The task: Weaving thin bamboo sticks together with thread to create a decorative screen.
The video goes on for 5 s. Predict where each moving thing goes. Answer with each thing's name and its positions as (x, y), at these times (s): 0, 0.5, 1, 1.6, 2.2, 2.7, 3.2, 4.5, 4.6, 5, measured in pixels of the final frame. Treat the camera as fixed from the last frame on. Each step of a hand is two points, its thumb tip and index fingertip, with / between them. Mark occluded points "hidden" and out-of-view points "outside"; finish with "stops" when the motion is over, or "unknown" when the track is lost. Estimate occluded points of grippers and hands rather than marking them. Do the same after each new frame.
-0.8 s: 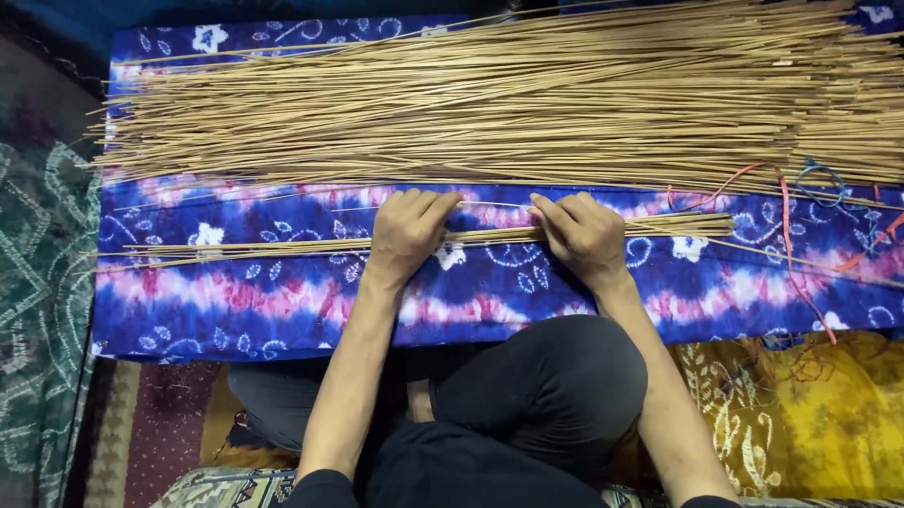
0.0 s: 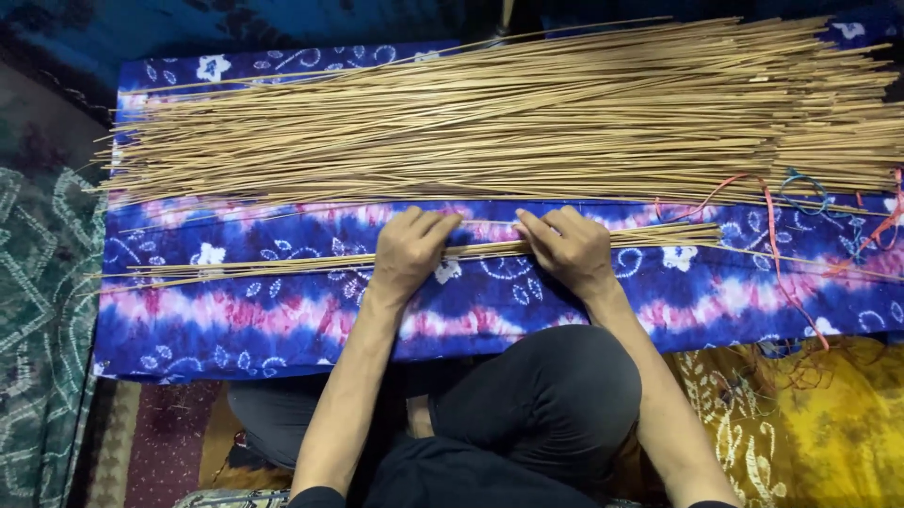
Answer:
single thin bamboo stick: (613, 234) (609, 240) (606, 242) (607, 244) (609, 237) (615, 237) (609, 239) (599, 240) (578, 235) (570, 236)
left hand: (450, 224)/(460, 218) (477, 237)/(488, 235) (477, 239)/(479, 236) (484, 246)/(472, 249) (466, 236)/(445, 255) (486, 244)/(498, 245) (477, 251)/(491, 251) (472, 246)/(485, 250) (445, 227)/(459, 229) (464, 240)/(478, 240)
right hand: (526, 223)/(521, 215) (513, 235)/(505, 229) (508, 238)/(501, 232) (504, 243)/(493, 233) (513, 241)/(501, 234) (519, 240)/(502, 233) (526, 240)/(506, 233) (517, 245)/(500, 236) (525, 235)/(509, 224) (522, 237)/(504, 226)

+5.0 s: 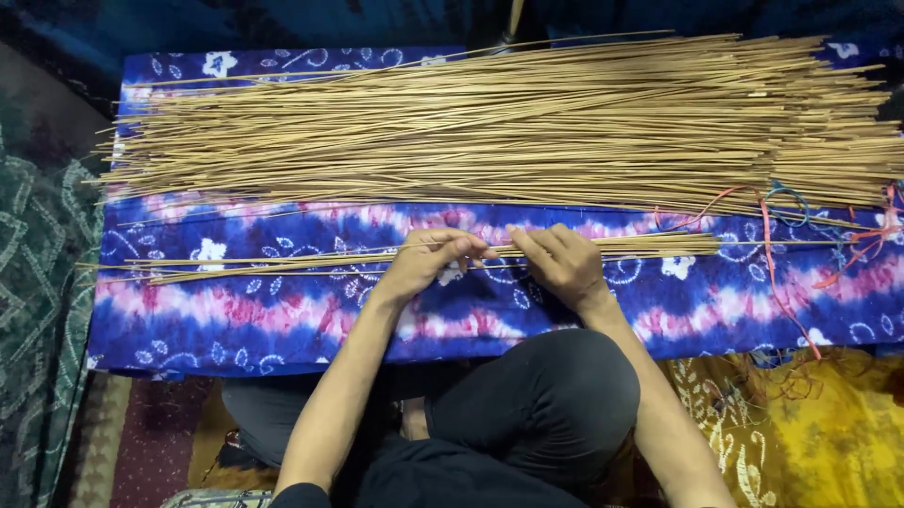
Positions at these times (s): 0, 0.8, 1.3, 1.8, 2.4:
single thin bamboo stick: (576, 240) (570, 234) (569, 232) (555, 233) (546, 239)
right hand: (528, 240)/(510, 227) (539, 231)/(522, 218) (540, 228)/(524, 215) (530, 232)/(517, 222) (529, 235)/(517, 227)

